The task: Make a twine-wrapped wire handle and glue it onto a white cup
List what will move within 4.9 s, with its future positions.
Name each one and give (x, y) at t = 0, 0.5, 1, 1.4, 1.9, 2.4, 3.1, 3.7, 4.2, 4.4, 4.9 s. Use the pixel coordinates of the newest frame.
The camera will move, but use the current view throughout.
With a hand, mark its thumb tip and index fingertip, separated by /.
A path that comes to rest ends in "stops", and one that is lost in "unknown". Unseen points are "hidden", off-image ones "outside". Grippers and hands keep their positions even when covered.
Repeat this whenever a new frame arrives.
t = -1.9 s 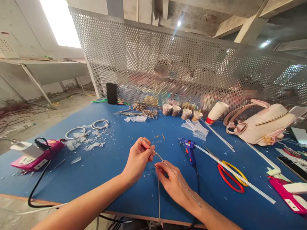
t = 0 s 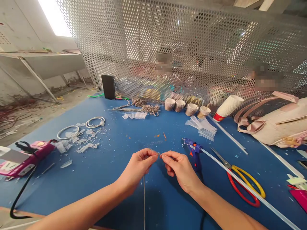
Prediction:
twine-wrapped wire: (159, 155) (158, 154) (160, 156) (159, 157) (155, 153) (157, 152) (158, 162) (159, 156) (159, 134) (159, 135) (156, 144)
left hand: (159, 155)/(158, 159) (161, 155)/(157, 161) (161, 158)/(157, 162) (159, 156)/(156, 162) (154, 154)/(156, 153) (154, 160)/(156, 157) (158, 157)/(156, 158) (157, 155)/(160, 157) (160, 138)/(156, 138) (159, 137)/(156, 139) (158, 146)/(152, 152)
right hand: (162, 156)/(160, 161) (160, 158)/(160, 161) (163, 158)/(163, 163) (161, 160)/(160, 161) (159, 159)/(156, 157) (165, 157)/(159, 153) (158, 162)/(157, 158) (159, 156)/(159, 156) (167, 145)/(168, 146) (166, 145)/(168, 147) (163, 147)/(163, 151)

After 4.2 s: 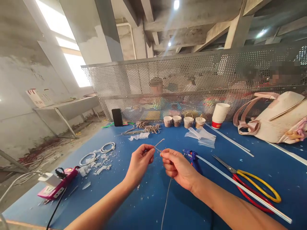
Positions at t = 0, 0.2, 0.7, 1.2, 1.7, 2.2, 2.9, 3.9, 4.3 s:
twine-wrapped wire: (155, 146) (156, 147) (158, 156) (160, 159) (157, 155) (159, 156) (161, 156) stops
blue hot glue gun: (192, 157) (192, 157) (192, 157) (192, 157) (192, 157) (189, 154) (181, 168) (185, 168) (183, 170)
left hand: (156, 149)/(155, 150) (156, 149)/(155, 152) (158, 157)/(155, 164) (159, 158)/(155, 165) (157, 155)/(156, 162) (158, 157)/(156, 164) (160, 158)/(160, 165) stops
right hand: (161, 154)/(165, 155) (162, 154)/(165, 157) (163, 159)/(165, 163) (163, 161)/(164, 166) (194, 178)/(191, 183) (187, 159)/(186, 159) (177, 172)/(181, 179) stops

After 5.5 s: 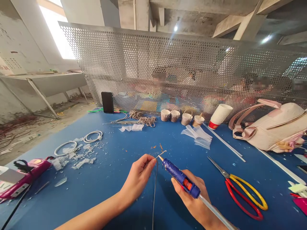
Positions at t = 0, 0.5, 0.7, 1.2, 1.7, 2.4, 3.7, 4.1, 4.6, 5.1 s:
blue hot glue gun: (181, 178) (178, 180) (183, 177) (181, 180) (183, 179) (185, 179) (187, 175) (188, 175) (181, 180) (182, 181)
right hand: (174, 178)/(177, 184) (173, 183)/(175, 188) (175, 179)/(178, 186) (175, 181)/(177, 187) (175, 181)/(177, 186) (178, 180)/(180, 187) (179, 177)/(182, 185) (179, 175)/(182, 185) (173, 181)/(176, 188) (175, 183)/(177, 191)

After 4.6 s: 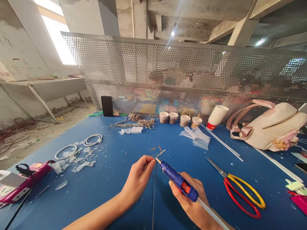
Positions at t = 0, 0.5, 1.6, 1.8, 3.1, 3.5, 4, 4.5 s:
twine-wrapped wire: (157, 157) (157, 157) (158, 160) (157, 160) (153, 156) (162, 176) (159, 184) (159, 186)
blue hot glue gun: (179, 180) (180, 181) (187, 175) (185, 178) (183, 163) stops
left hand: (155, 161)/(155, 168) (155, 162)/(155, 166) (152, 165)/(155, 169) (152, 165)/(156, 167) (151, 159)/(150, 166) (162, 177)/(162, 185) (154, 189)/(155, 189) (154, 190)/(153, 199)
right hand: (172, 182)/(174, 189) (173, 183)/(176, 191) (179, 177)/(181, 186) (177, 179)/(180, 187) (184, 171)/(188, 170) (165, 190)/(163, 176) (165, 193)/(164, 199) (164, 192)/(164, 199)

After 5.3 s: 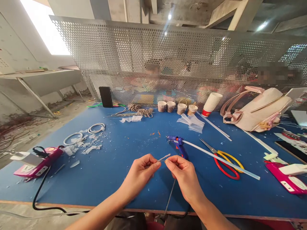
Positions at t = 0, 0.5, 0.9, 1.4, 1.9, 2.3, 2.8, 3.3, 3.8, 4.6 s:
twine-wrapped wire: (161, 160) (162, 159) (162, 158) (162, 159) (163, 160) (164, 161) (164, 164) (165, 167) (163, 165) (163, 166)
left hand: (161, 162)/(156, 170) (159, 162)/(162, 169) (159, 160)/(157, 170) (162, 160)/(157, 165) (163, 163)/(160, 172) (165, 165)/(162, 170) (164, 166)/(164, 177) (165, 170)/(159, 180) (164, 166)/(157, 174) (164, 169)/(159, 172)
right hand: (166, 160)/(165, 167) (166, 160)/(165, 166) (164, 162)/(164, 167) (165, 161)/(165, 167) (166, 161)/(165, 166) (168, 160)/(166, 165) (168, 164)/(166, 170) stops

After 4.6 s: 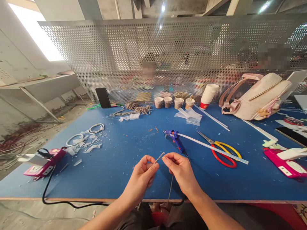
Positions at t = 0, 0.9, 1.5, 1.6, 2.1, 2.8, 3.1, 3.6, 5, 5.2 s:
twine-wrapped wire: (158, 159) (159, 162) (158, 161) (158, 161) (159, 161) (160, 163) (160, 162) (161, 161) (159, 173) (154, 182)
left hand: (158, 162)/(154, 165) (161, 164)/(157, 168) (156, 162)/(154, 172) (158, 163)/(157, 172) (159, 163)/(155, 169) (162, 165)/(157, 169) (160, 164)/(157, 171) (161, 164)/(159, 169) (159, 177)/(156, 186) (153, 186)/(153, 193)
right hand: (163, 158)/(161, 162) (163, 159)/(162, 163) (163, 160)/(162, 164) (163, 159)/(162, 164) (163, 159)/(162, 164) (163, 159)/(162, 164) (164, 160)/(161, 164) (163, 160)/(161, 164) (162, 167)/(161, 172) (158, 177)/(157, 181)

